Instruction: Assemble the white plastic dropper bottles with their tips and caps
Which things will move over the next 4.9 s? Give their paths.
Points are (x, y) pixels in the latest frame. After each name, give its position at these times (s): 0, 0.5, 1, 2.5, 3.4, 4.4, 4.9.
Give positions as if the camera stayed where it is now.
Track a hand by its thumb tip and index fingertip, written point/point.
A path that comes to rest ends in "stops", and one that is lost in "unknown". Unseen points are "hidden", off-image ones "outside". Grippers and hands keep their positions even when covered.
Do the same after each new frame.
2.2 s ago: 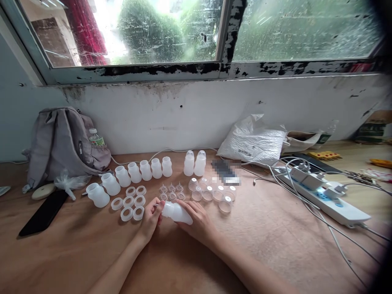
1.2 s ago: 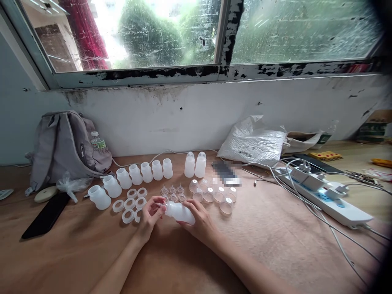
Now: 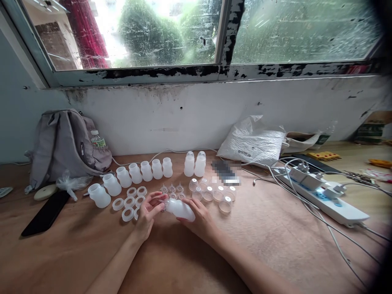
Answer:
white plastic bottle: (182, 210) (182, 213) (182, 214) (171, 224) (171, 222) stops
white collar with clear tip: (168, 205) (168, 207) (169, 206) (168, 202) (180, 208) (185, 210) (184, 212)
clear dome cap: (197, 194) (197, 194) (197, 194) (197, 194) (197, 194) (188, 206) (187, 210)
left hand: (165, 204)/(162, 194) (166, 204)/(164, 197) (171, 208)/(170, 201) (173, 211)/(173, 203) (179, 215)/(179, 205) (181, 220)/(180, 207) (181, 224)/(180, 208)
right hand: (180, 217)/(180, 202) (180, 220)/(180, 204) (179, 221)/(180, 205) (188, 202)/(185, 203) (204, 195)/(203, 188) (194, 205)/(191, 204) (191, 205)/(191, 209)

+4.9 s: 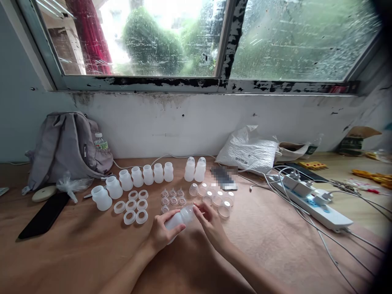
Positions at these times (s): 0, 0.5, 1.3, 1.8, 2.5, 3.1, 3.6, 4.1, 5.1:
white plastic bottle: (175, 224) (180, 176) (178, 173) (178, 173) (180, 171) stops
white collar with clear tip: (186, 216) (186, 167) (179, 164) stops
clear dome cap: (190, 213) (188, 165) (180, 160) stops
white plastic collar ring: (141, 216) (141, 217) (141, 218) (142, 214) (169, 201) (181, 217) (182, 218) (186, 212) (185, 217)
clear dropper tip: (182, 201) (182, 201) (182, 201) (182, 201) (180, 211) (181, 217) (182, 216) (185, 212) (184, 216)
left hand: (184, 226)/(182, 211) (161, 205)/(163, 197) (143, 207)/(137, 212) (149, 212)/(144, 217) (166, 210)/(169, 206) (181, 224)/(186, 210) (180, 216)/(183, 214) (184, 217)/(185, 210) (179, 222)/(184, 217)
right hand: (194, 208)/(194, 213) (188, 165)/(186, 162) (180, 161)/(178, 159) (181, 168)/(179, 165) (182, 219)/(179, 214) (191, 209)/(187, 207) (194, 216)/(185, 209) (188, 214)/(188, 214) (187, 220)/(183, 213)

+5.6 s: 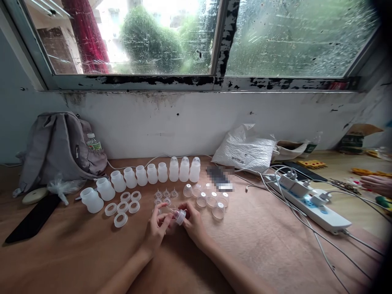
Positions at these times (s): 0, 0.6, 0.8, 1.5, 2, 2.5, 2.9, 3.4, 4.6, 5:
white plastic bottle: (162, 172) (162, 172) (162, 172) (163, 173) (174, 188) (181, 213) (177, 215) (177, 217) (178, 219) (176, 223)
white plastic collar ring: (181, 217) (178, 222) (167, 211) (150, 201) (154, 203) (157, 207) (161, 210) (163, 212) (164, 213) (161, 217)
clear dropper tip: (175, 215) (173, 221) (162, 211) (144, 200) (149, 203) (152, 206) (155, 210) (157, 211) (158, 211) (155, 215)
left hand: (171, 215)/(168, 204) (174, 220)/(176, 215) (163, 210)/(165, 207) (146, 200)/(147, 198) (149, 203)/(150, 200) (152, 205)/(154, 204) (156, 208)/(157, 206) (159, 210)/(159, 209) (163, 215)/(164, 206) (163, 213)/(164, 204)
right hand: (178, 213)/(180, 213) (173, 217)/(177, 220) (174, 214)/(174, 214) (164, 174)/(162, 168) (180, 188)/(179, 187) (177, 219)/(181, 199) (173, 224)/(176, 207) (174, 224)/(175, 207) (174, 225)/(175, 212) (170, 231)/(171, 216)

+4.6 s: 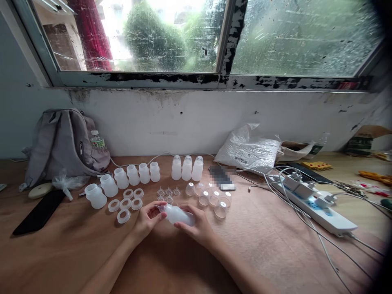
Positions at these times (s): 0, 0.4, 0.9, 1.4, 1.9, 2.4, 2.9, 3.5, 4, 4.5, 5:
white plastic bottle: (181, 216) (178, 221) (180, 220) (174, 223) (166, 218) (164, 225) (168, 225) (169, 228) (169, 230) stops
white plastic collar ring: (167, 211) (164, 214) (166, 214) (164, 205) (157, 200) (175, 214) (181, 215) (183, 220) (184, 224) stops
clear dropper tip: (161, 208) (158, 212) (161, 212) (161, 197) (153, 192) (181, 210) (186, 212) (188, 217) (189, 223) hidden hidden
clear dome cap: (203, 199) (203, 199) (203, 199) (203, 199) (196, 205) (191, 201) (187, 211) (188, 218) (189, 224) (187, 226) (186, 225)
left hand: (166, 212)/(167, 204) (166, 211)/(167, 202) (167, 213)/(169, 208) (168, 212)/(169, 204) (159, 206)/(159, 199) (172, 222)/(169, 206) (174, 223)/(174, 213) (169, 212)/(175, 216) (171, 213)/(175, 220) (173, 217)/(176, 221) (172, 216)/(175, 221)
right hand: (177, 223)/(177, 210) (173, 228)/(174, 214) (174, 227)/(175, 214) (186, 208)/(181, 203) (195, 205)/(189, 195) (197, 196)/(196, 197) (189, 202)/(193, 210) (191, 204)/(190, 214) (192, 212)/(189, 220) (189, 216)/(188, 223) (188, 216)/(187, 225)

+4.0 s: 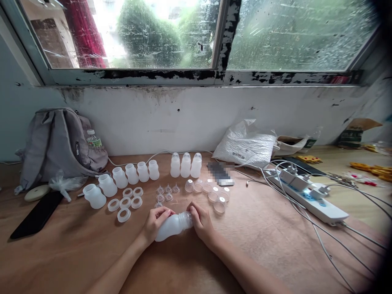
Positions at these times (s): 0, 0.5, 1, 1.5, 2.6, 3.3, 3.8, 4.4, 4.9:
white plastic bottle: (170, 226) (171, 229) (170, 228) (172, 226) (164, 169) stops
white plastic collar ring: (184, 220) (184, 223) (183, 223) (184, 220) (163, 161) stops
clear dropper tip: (189, 219) hidden hidden hidden hidden hidden (165, 155) stops
clear dome cap: (189, 220) (187, 222) (186, 221) (187, 219) (163, 158) stops
white plastic collar ring: (136, 203) (136, 203) (136, 203) (136, 203) hidden (136, 202) (138, 200) (165, 209) (169, 215)
clear dropper tip: (158, 205) (158, 205) (158, 205) (158, 205) (158, 205) (158, 205) (158, 205) (172, 211) (170, 215)
left hand: (171, 210)/(176, 217) (173, 213)/(176, 218) (172, 213)/(175, 217) (172, 212)/(175, 216) (143, 195)/(148, 194) (142, 198)/(138, 198) (144, 198)/(144, 197) (167, 214)/(167, 204) (172, 222)/(174, 211)
right hand: (192, 208)/(189, 216) (189, 212)/(188, 219) (188, 212)/(187, 221) (187, 209)/(186, 218) (161, 159)/(161, 157) (163, 159)/(162, 153) (159, 208)/(160, 204) (177, 211)/(173, 207) (182, 207)/(176, 205)

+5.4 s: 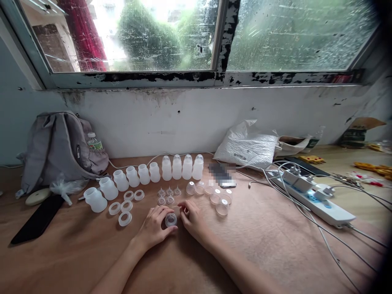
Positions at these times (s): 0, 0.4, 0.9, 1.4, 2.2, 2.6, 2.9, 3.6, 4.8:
white plastic bottle: (154, 172) (154, 172) (154, 172) (154, 172) (154, 172) (154, 172) (154, 172) (155, 172) (170, 207)
white plastic collar ring: (171, 220) (170, 216) (177, 210) (178, 214) (173, 212) (167, 210) (167, 211) (178, 198) (184, 193)
clear dropper tip: (171, 219) (170, 215) (177, 211) (178, 214) (174, 213) (171, 211) (171, 213) (182, 201) (189, 195)
left hand: (174, 226)/(175, 214) (168, 210)/(170, 213) (174, 217)/(176, 207) (176, 222)/(179, 212) (170, 214)/(172, 208) (163, 205)/(168, 205) (168, 209)/(169, 210) (157, 172)/(154, 166) (175, 211)/(170, 196)
right hand: (184, 211)/(179, 209) (178, 220)/(172, 211) (180, 212)/(182, 213) (181, 214)/(182, 212) (175, 212)/(180, 214) (175, 212)/(173, 215) (175, 215)/(173, 218) (184, 202)/(182, 207) (192, 197)/(189, 197)

